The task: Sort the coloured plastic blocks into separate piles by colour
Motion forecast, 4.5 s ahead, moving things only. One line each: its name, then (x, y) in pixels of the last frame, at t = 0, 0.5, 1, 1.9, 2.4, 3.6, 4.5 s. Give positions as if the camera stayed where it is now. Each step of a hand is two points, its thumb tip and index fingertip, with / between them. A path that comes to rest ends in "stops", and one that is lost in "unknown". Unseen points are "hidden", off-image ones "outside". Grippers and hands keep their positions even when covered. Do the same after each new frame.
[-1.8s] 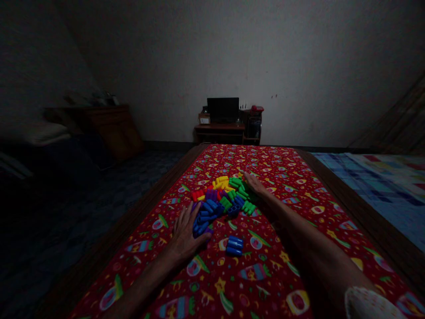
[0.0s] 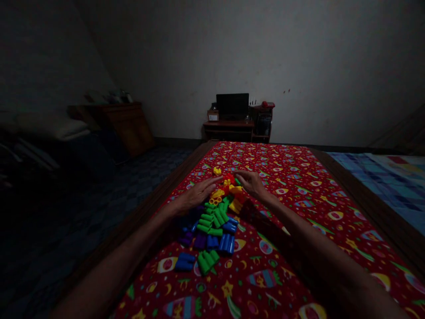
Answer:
left hand: (216, 186)/(223, 180) (215, 232)/(223, 212) (198, 260)/(197, 219) (194, 204)/(191, 191) (189, 216)/(191, 201) (190, 207)/(186, 194) (187, 194)/(188, 185)
right hand: (236, 176)/(230, 174) (225, 179)/(218, 183) (205, 177)/(211, 183) (238, 205)/(237, 192) (225, 263)/(220, 224) (293, 209)/(290, 198) unknown

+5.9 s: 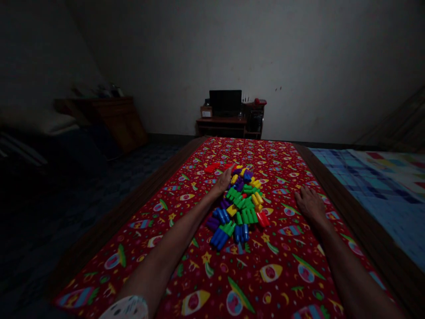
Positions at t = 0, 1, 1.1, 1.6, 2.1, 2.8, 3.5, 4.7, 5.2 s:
red three-tube block: (263, 219) (260, 223) (260, 223) (260, 220) (267, 215) (257, 217) (244, 219) stops
yellow two-tube block: hidden hidden hidden (276, 207) (283, 221) (270, 212) (259, 204) stops
green three-tube block: hidden hidden hidden hidden (280, 202) (280, 202) (268, 202) (271, 199) (271, 199)
right hand: (297, 194)/(300, 189) (297, 195)/(300, 190) (297, 194)/(300, 189) (297, 193)/(300, 188) (297, 193)/(299, 189) (296, 192)/(297, 188) (268, 164)/(261, 166) (303, 172)/(306, 167) (259, 183)/(254, 177)

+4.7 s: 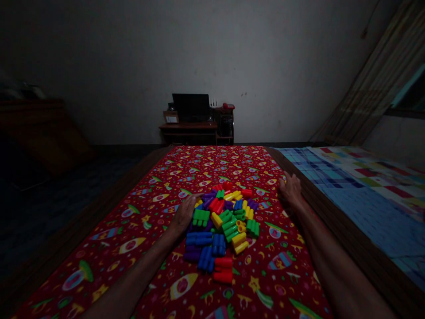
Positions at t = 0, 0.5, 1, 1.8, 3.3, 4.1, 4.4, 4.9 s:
yellow two-tube block: (236, 196) (240, 195) (272, 180) (277, 180) (277, 180) hidden hidden hidden
right hand: (280, 179)/(282, 172) (237, 200)/(231, 193) (276, 179)/(272, 176) (235, 198)/(228, 194) (248, 209)/(245, 208) (281, 180)/(281, 182) (252, 190)/(250, 193) (240, 199)/(241, 201)

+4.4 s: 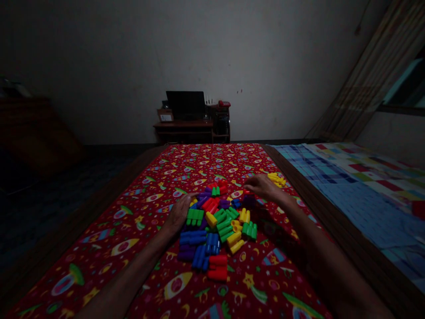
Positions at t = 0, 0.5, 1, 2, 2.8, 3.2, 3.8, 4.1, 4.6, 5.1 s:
green three-tube block: (250, 230) (250, 230) (250, 230) (271, 182) (198, 197) (191, 197) stops
small yellow block: (211, 219) (211, 219) (211, 219) (211, 219) (211, 219) (211, 219) (210, 218) (218, 193) hidden hidden
yellow two-tube block: (244, 215) (244, 215) (244, 215) (280, 183) (260, 173) (282, 180) (298, 193) (298, 193) (298, 193) (288, 187)
left hand: (191, 196)/(199, 196) (191, 197)/(200, 195) (191, 196)/(200, 195) (191, 196)/(200, 195) (197, 198)/(199, 198) (187, 196)/(190, 192) stops
right hand: (247, 187)/(245, 190) (235, 197)/(237, 199) (276, 175)/(273, 172) (274, 174)/(277, 180) (260, 168)/(256, 169) (286, 176)/(284, 176) (214, 218)/(211, 215) (226, 196)/(220, 191) (288, 181)/(284, 180) unknown

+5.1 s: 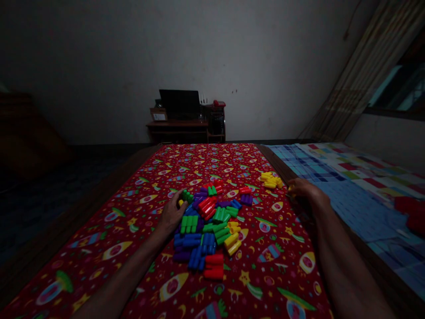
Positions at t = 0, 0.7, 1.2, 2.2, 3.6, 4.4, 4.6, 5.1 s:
yellow plastic block: (234, 228) (234, 228) (234, 228) (234, 228) (234, 228) (224, 231) (224, 231) (260, 181)
yellow two-tube block: (282, 186) (273, 180) (279, 184) hidden hidden hidden hidden hidden
small yellow block: (181, 203) (181, 203) (184, 204) (264, 168) hidden hidden hidden hidden
left hand: (187, 201)/(188, 192) (186, 202)/(187, 192) (182, 198)/(172, 183) (176, 194)/(175, 184) (175, 199)/(181, 194) stops

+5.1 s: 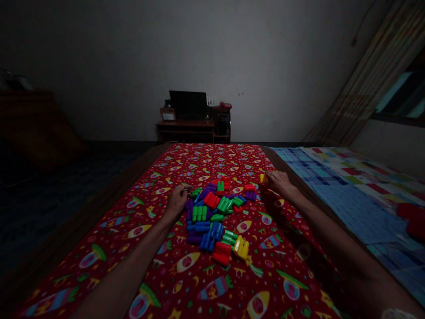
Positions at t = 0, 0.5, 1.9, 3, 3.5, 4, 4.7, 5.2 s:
red two-tube block: (250, 188) (250, 188) hidden (234, 184) hidden hidden hidden (241, 177)
red plastic block: (226, 185) (226, 185) (226, 185) (226, 185) (226, 185) (226, 185) (234, 174) (236, 174)
right hand: (268, 181)/(265, 179) (243, 238)/(241, 232) (239, 180)/(235, 177) (234, 174)/(234, 178) (240, 179)/(245, 177) (233, 182)/(231, 173) (235, 178)/(231, 170) (214, 196)/(210, 197)

